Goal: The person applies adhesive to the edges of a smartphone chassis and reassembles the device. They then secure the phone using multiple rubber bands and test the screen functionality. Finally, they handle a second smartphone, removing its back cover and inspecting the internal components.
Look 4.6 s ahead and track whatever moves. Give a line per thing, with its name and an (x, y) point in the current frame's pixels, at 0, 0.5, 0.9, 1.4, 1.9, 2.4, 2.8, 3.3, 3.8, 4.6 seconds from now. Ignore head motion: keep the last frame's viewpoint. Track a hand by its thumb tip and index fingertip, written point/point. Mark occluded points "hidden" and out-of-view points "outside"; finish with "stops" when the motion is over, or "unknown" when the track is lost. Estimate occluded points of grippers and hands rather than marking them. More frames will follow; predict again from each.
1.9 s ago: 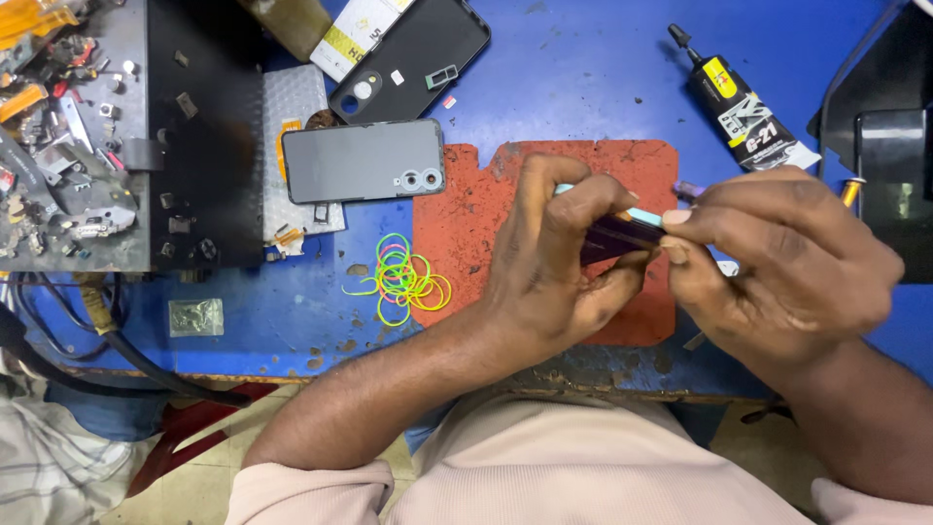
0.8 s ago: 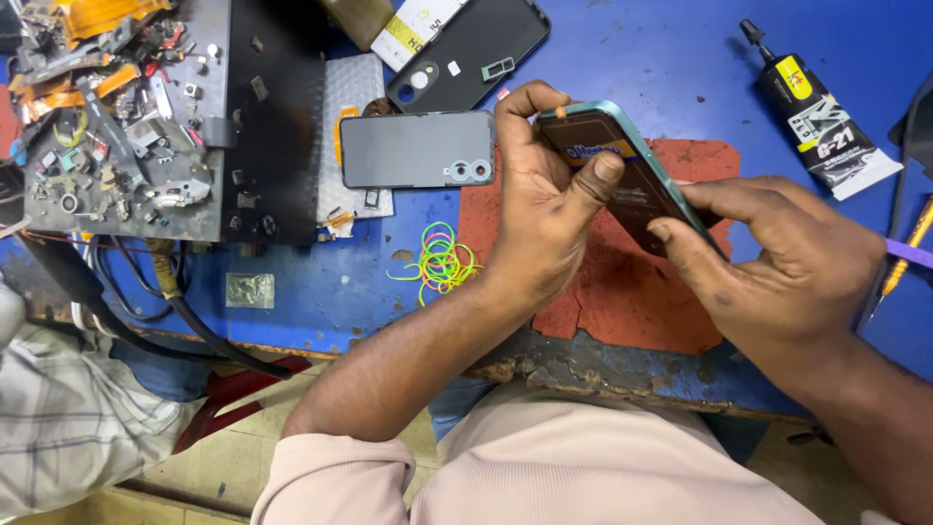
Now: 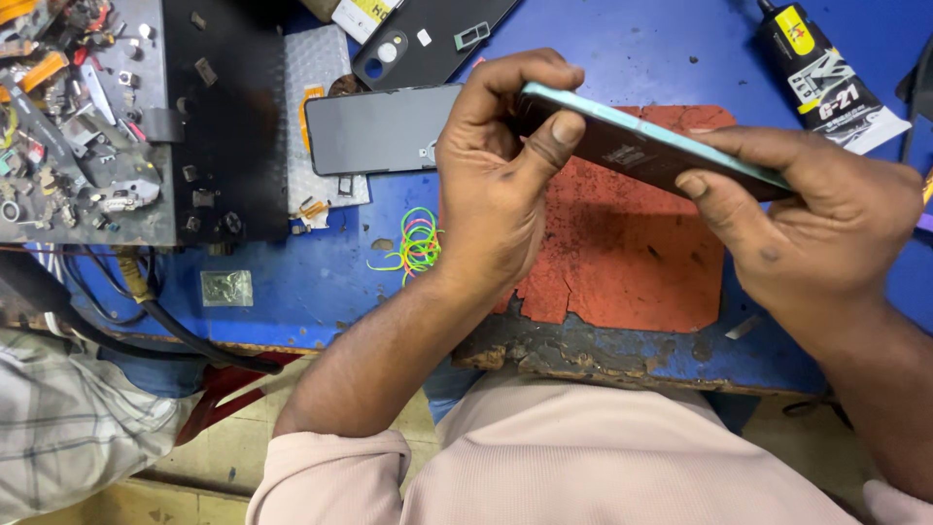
teal smartphone with printed screen film and no back cover: (649, 146) (662, 183) (655, 178) (676, 182) (677, 224) (676, 196) (696, 195) (674, 203) (682, 220) (649, 173)
left hand: (585, 122)/(563, 86) (621, 150)/(630, 135) (507, 82)/(487, 53) (619, 191)/(628, 158) (617, 205)/(655, 171) (620, 195)/(665, 167) (664, 212)/(676, 175) (667, 202)/(656, 177) (648, 221)/(661, 189) (653, 255)/(663, 239)
right hand: (698, 177)/(714, 141) (688, 183)/(703, 151) (693, 181)/(706, 150) (710, 196)/(736, 158) (671, 221)/(705, 192) (693, 212)/(721, 174) (704, 211)/(723, 167) (719, 186)/(722, 150) (694, 230)/(716, 190) (694, 211)/(733, 201)

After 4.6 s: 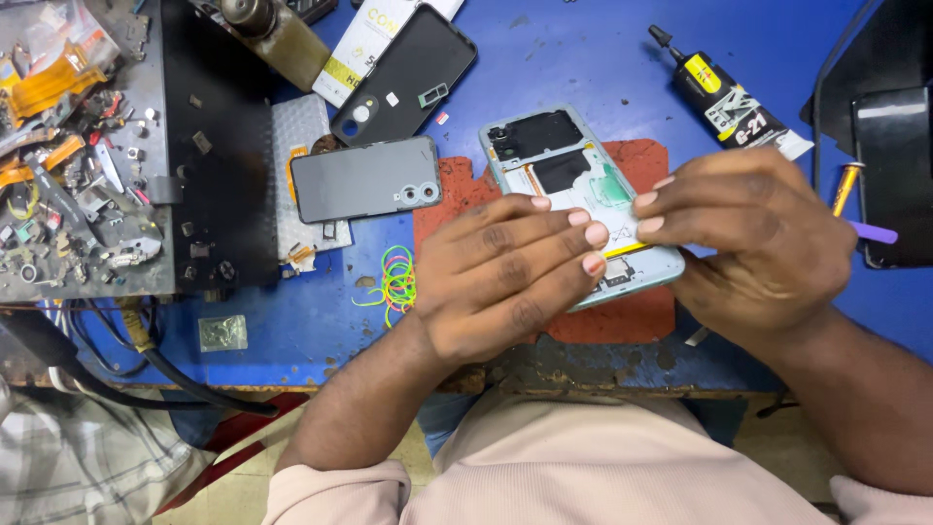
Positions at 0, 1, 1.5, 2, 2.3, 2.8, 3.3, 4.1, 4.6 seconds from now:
teal smartphone with printed screen film and no back cover: (583, 201) (558, 159) (547, 157) (586, 142) (588, 150) (555, 174) (578, 170) (545, 156) (503, 107)
left hand: (593, 272)/(596, 258) (560, 181)/(571, 160) (570, 182)/(574, 167) (552, 180)/(556, 132) (529, 144)/(537, 110) (528, 139)/(543, 117) (491, 148)/(553, 107) (447, 119)/(585, 102) (400, 65)/(545, 26)
right hand: (632, 231)/(657, 220) (623, 207)/(615, 176) (546, 286)/(575, 179) (619, 231)/(625, 147) (687, 205)/(587, 125) (595, 269)/(572, 166) (603, 201)/(578, 176) (642, 169)/(566, 168) (658, 132)/(661, 121)

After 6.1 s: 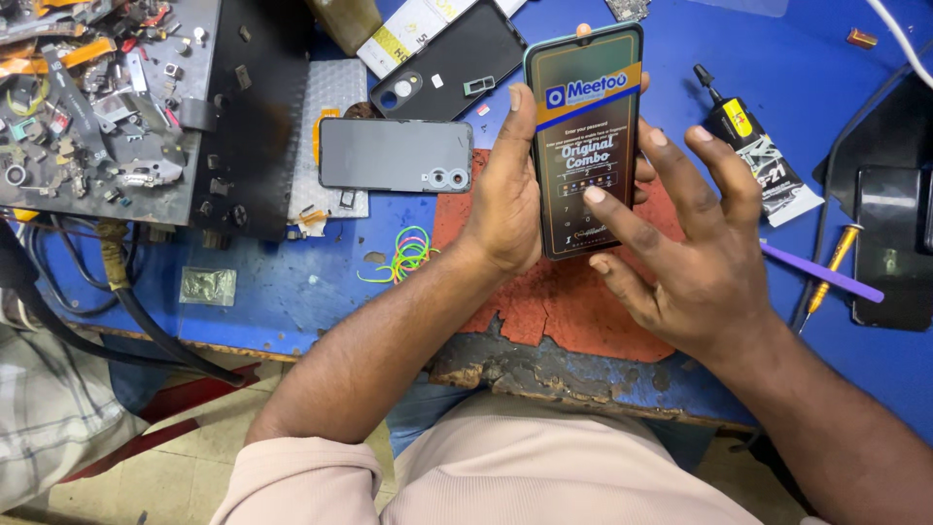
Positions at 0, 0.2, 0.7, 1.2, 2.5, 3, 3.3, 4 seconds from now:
teal smartphone with printed screen film and no back cover: (586, 143) (585, 146) (581, 139) (592, 145) (596, 144) (634, 190) (633, 198) (601, 159)
left hand: (509, 89)/(628, 91) (508, 87)/(626, 91) (497, 83)/(623, 88) (505, 92)/(634, 96) (513, 89)/(640, 100) (582, 130)/(673, 153) (586, 138)/(668, 156) (534, 102)/(639, 117)
right hand: (596, 258)/(594, 200) (595, 257)/(591, 202) (624, 241)/(624, 202) (631, 240)/(621, 208) (659, 236)/(637, 214) (682, 206)/(710, 131) (667, 209)/(706, 125) (650, 228)/(651, 173)

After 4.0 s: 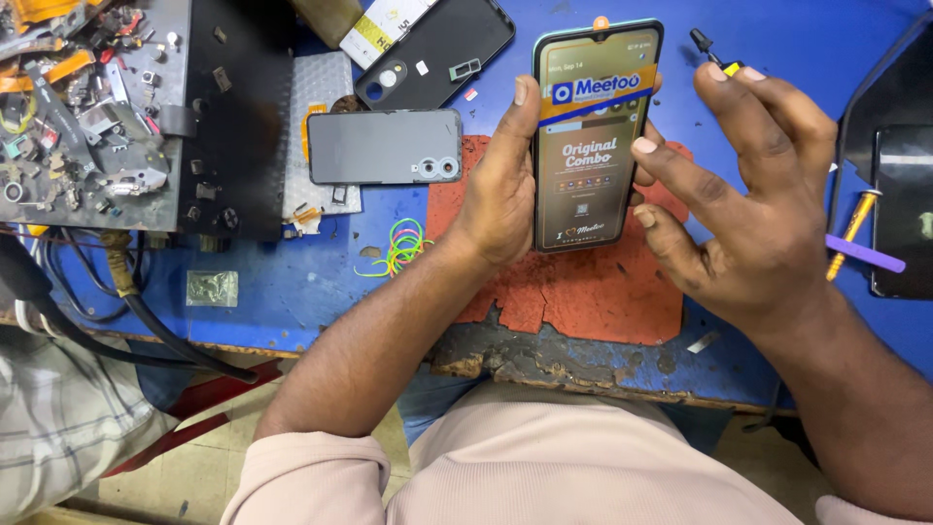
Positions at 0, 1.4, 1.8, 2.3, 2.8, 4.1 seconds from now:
teal smartphone with printed screen film and no back cover: (590, 139) (602, 143) (593, 130) (604, 144) (596, 134) (592, 208)
left hand: (516, 81)/(629, 92) (522, 79)/(640, 95) (514, 70)/(629, 87) (531, 82)/(641, 104) (524, 73)/(636, 91) (421, 167)/(423, 112)
right hand: (646, 209)/(643, 150) (634, 216)/(640, 149) (637, 217)/(638, 159) (639, 201)/(656, 127) (641, 204)/(644, 146) (643, 222)/(642, 201)

